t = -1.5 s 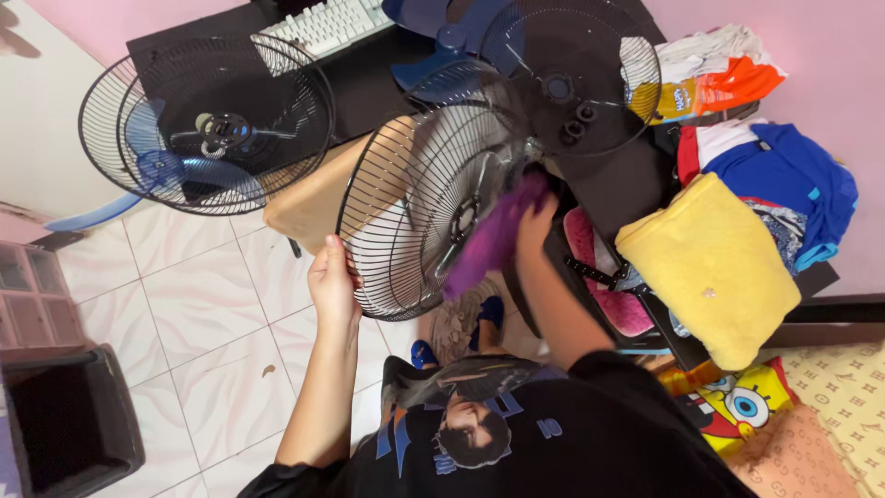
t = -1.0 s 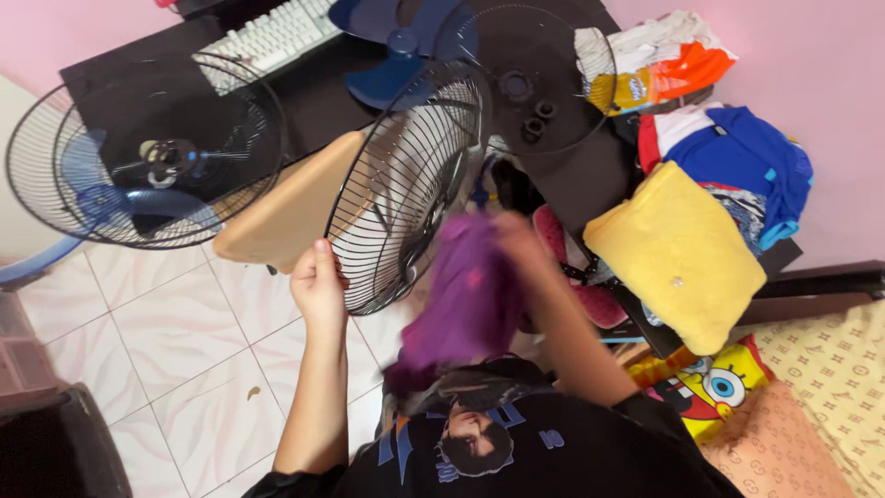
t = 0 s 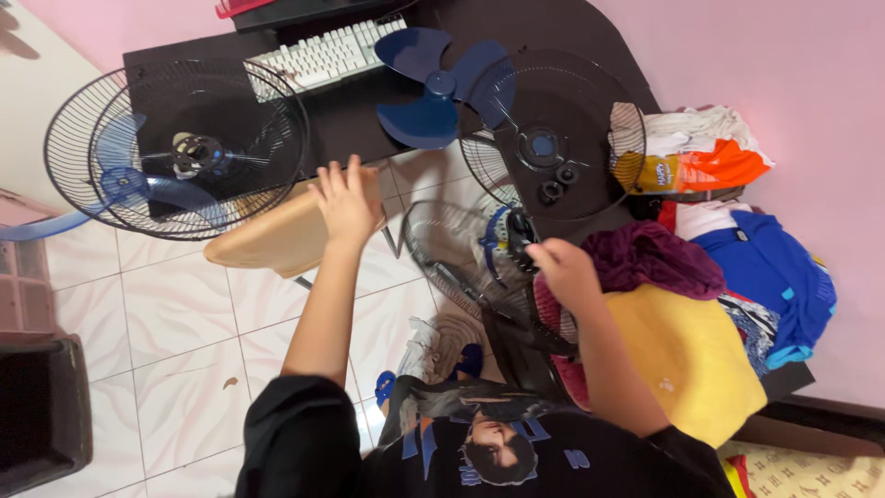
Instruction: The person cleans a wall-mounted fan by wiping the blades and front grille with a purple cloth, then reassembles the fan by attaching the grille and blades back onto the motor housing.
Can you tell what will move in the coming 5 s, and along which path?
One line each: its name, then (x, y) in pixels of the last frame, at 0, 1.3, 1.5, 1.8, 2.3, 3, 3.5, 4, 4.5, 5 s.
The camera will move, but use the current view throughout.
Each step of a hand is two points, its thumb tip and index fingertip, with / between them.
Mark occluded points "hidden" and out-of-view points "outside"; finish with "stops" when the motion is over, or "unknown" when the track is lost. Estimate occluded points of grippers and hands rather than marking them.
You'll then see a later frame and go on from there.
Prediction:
black wire rear fan grille: (481, 281) (444, 232) (439, 217) (440, 183) (433, 147) (389, 11) outside outside outside outside
tan plastic chair: (288, 232) (312, 337) (306, 330) (376, 177) stops
left hand: (373, 200)/(352, 157) (351, 308)/(330, 287) (379, 267)/(337, 260) (319, 253)/(352, 254) (288, 228)/(308, 241) (223, 106)/(258, 127) (218, 12)/(248, 27) outside outside outside
right hand: (533, 250)/(540, 261) (541, 198)/(536, 216) (552, 189)/(543, 206) (602, 164)/(588, 185) (602, 129)/(584, 137) outside/(541, 8) outside outside outside outside

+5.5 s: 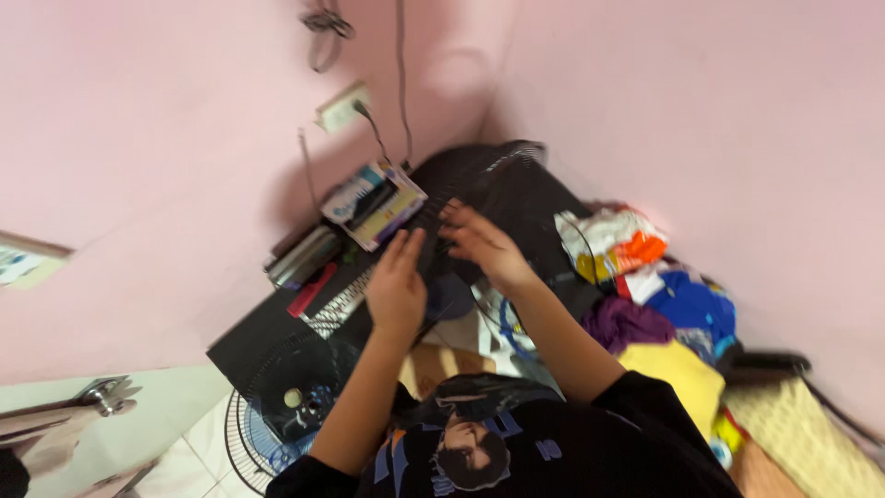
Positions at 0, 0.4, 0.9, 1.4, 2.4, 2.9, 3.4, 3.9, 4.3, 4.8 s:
black wire rear fan grille: (463, 214) (475, 232) (488, 231) (487, 227) (532, 166) (555, 45) outside outside outside outside
black plastic lock nut: (548, 292) (548, 292) (548, 292) (531, 292) (568, 224) (516, 130) (469, 64) (433, 8) outside outside
left hand: (411, 272)/(419, 234) (420, 280)/(427, 247) (431, 271)/(432, 247) (436, 264)/(436, 246) (443, 243)/(451, 213) (392, 217)/(382, 189) (304, 157)/(280, 140) (268, 129)/(210, 107) (261, 107)/(241, 83) (286, 98)/(281, 79)
right hand: (465, 232)/(452, 211) (483, 308)/(479, 303) (528, 293)/(531, 288) (518, 303)/(521, 285) (590, 217)/(577, 208) (490, 127)/(535, 71) (439, 51)/outside (403, 0)/outside outside outside

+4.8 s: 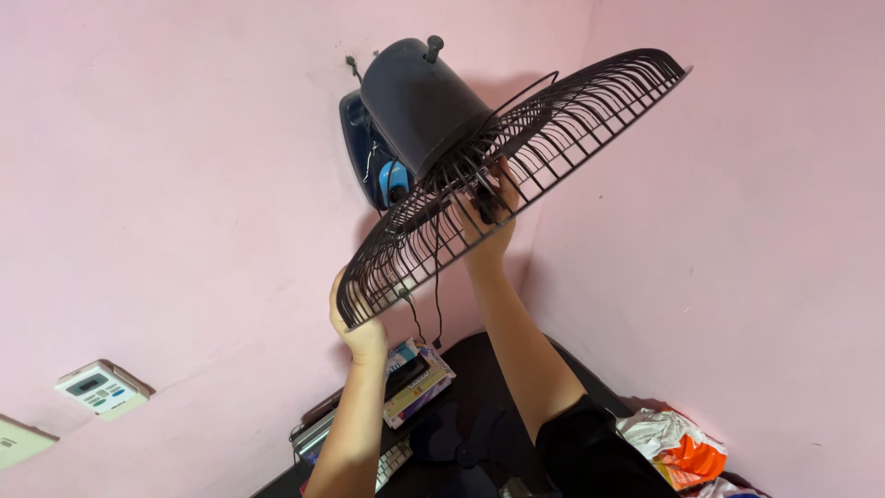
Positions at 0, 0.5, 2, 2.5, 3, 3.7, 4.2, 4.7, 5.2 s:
black wire rear fan grille: (501, 173) (484, 154) (485, 147) (482, 145) (472, 155) (478, 148) (451, 143) (455, 141) (464, 126)
black plastic lock nut: (485, 205) (486, 205) (491, 198) (479, 203) (475, 208) (490, 213) (510, 197) (466, 183) (463, 184)
left hand: (353, 286)/(352, 271) (347, 281)/(355, 271) (350, 284)/(358, 274) (371, 300)/(338, 294) (422, 212)/(468, 196) (398, 189)/(465, 168) (379, 180)/(460, 165) (380, 180)/(452, 159) (385, 167)/(466, 155)
right hand: (454, 198)/(500, 162) (458, 201)/(493, 153) (467, 196)/(486, 147) (454, 199)/(477, 141) (452, 208)/(471, 146) (507, 199)/(492, 189) (529, 191)/(512, 172) (437, 191)/(465, 163) (450, 205)/(468, 165)

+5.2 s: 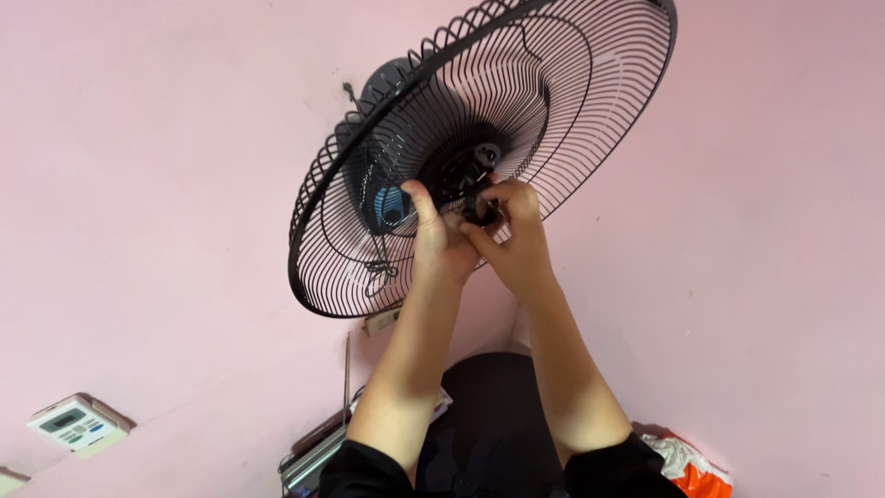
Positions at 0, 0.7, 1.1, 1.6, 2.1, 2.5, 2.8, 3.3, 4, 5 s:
black plastic lock nut: (480, 210) (475, 189) (475, 180) (480, 204) (477, 195) (479, 177) (476, 178) (473, 178) (475, 182) (470, 172)
right hand: (467, 230)/(487, 191) (455, 205)/(490, 167) (482, 186)/(491, 191) (464, 231)/(488, 172) (490, 196)/(486, 178) (466, 196)/(492, 161) (461, 194)/(487, 169) (494, 164)/(502, 185) (466, 200)/(495, 172) (486, 156)/(500, 165)

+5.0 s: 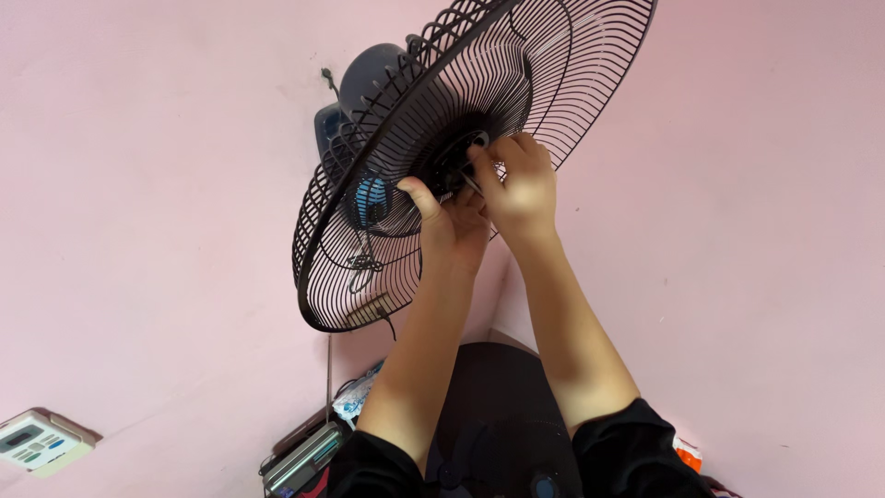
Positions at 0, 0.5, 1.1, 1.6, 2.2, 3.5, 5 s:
black wire rear fan grille: (467, 145) (461, 147) (460, 149) (463, 152) (466, 150) (465, 147) (411, 116)
black plastic lock nut: (459, 166) (452, 169) (456, 171) (467, 196) (455, 175) (457, 169) (427, 147)
left hand: (399, 192)/(463, 168) (394, 190)/(454, 166) (390, 184)/(458, 168) (391, 187)/(457, 168) (391, 193)/(457, 172) (394, 194)/(462, 170) (421, 171)/(395, 104)
right hand: (475, 150)/(489, 159) (474, 156)/(482, 181) (496, 165)/(486, 154) (463, 220)/(478, 185) (429, 193)/(475, 164) (434, 189)/(472, 150) (412, 170)/(435, 120)

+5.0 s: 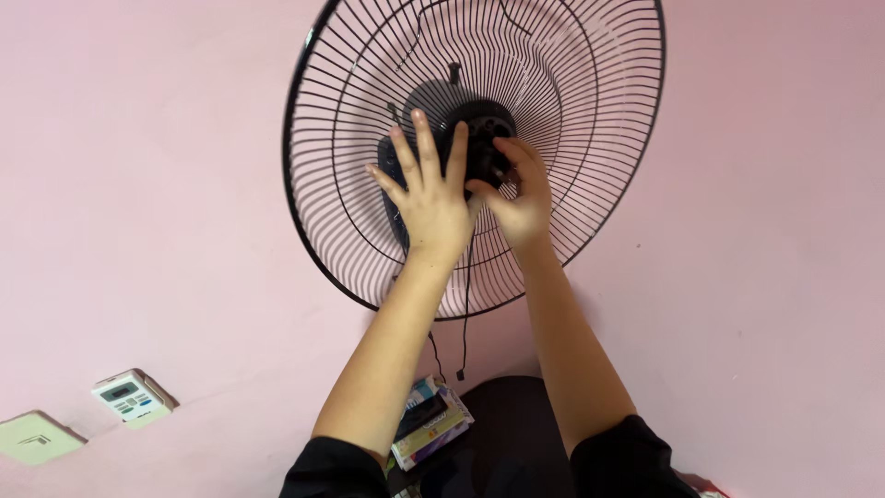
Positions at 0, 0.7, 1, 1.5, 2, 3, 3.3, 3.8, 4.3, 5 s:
left hand: (480, 188)/(461, 124) (481, 184)/(461, 117) (467, 170)/(461, 119) (461, 166)/(462, 118) (473, 177)/(464, 118) (490, 190)/(460, 119) (495, 193)/(461, 121) (492, 194)/(463, 119) (487, 185)/(464, 119) (485, 182)/(461, 113)
right hand: (471, 186)/(498, 140) (485, 187)/(499, 150) (481, 180)/(500, 142) (469, 193)/(492, 140) (477, 193)/(502, 153) (495, 188)/(498, 173) (511, 194)/(503, 172) (526, 191)/(516, 159) (474, 180)/(483, 139) (464, 183)/(509, 138)

